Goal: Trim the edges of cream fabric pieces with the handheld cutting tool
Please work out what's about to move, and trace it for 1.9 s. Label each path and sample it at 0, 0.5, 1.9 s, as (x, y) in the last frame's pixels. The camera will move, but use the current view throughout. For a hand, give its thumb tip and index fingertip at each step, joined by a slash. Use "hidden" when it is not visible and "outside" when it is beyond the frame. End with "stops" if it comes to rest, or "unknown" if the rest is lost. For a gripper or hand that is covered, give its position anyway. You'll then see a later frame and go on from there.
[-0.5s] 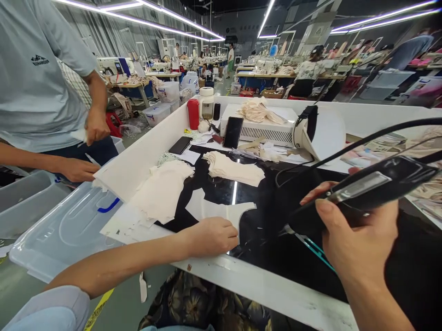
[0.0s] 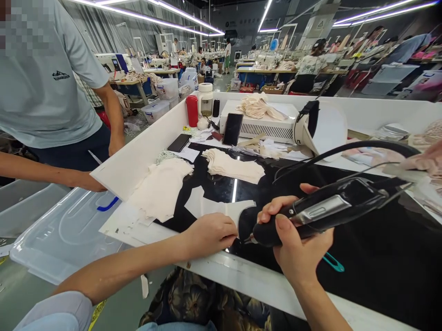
black handheld cutting tool: (324, 211) (314, 210) (312, 209)
right hand: (272, 211)/(304, 188) (267, 208)/(296, 189) (264, 209)/(293, 193)

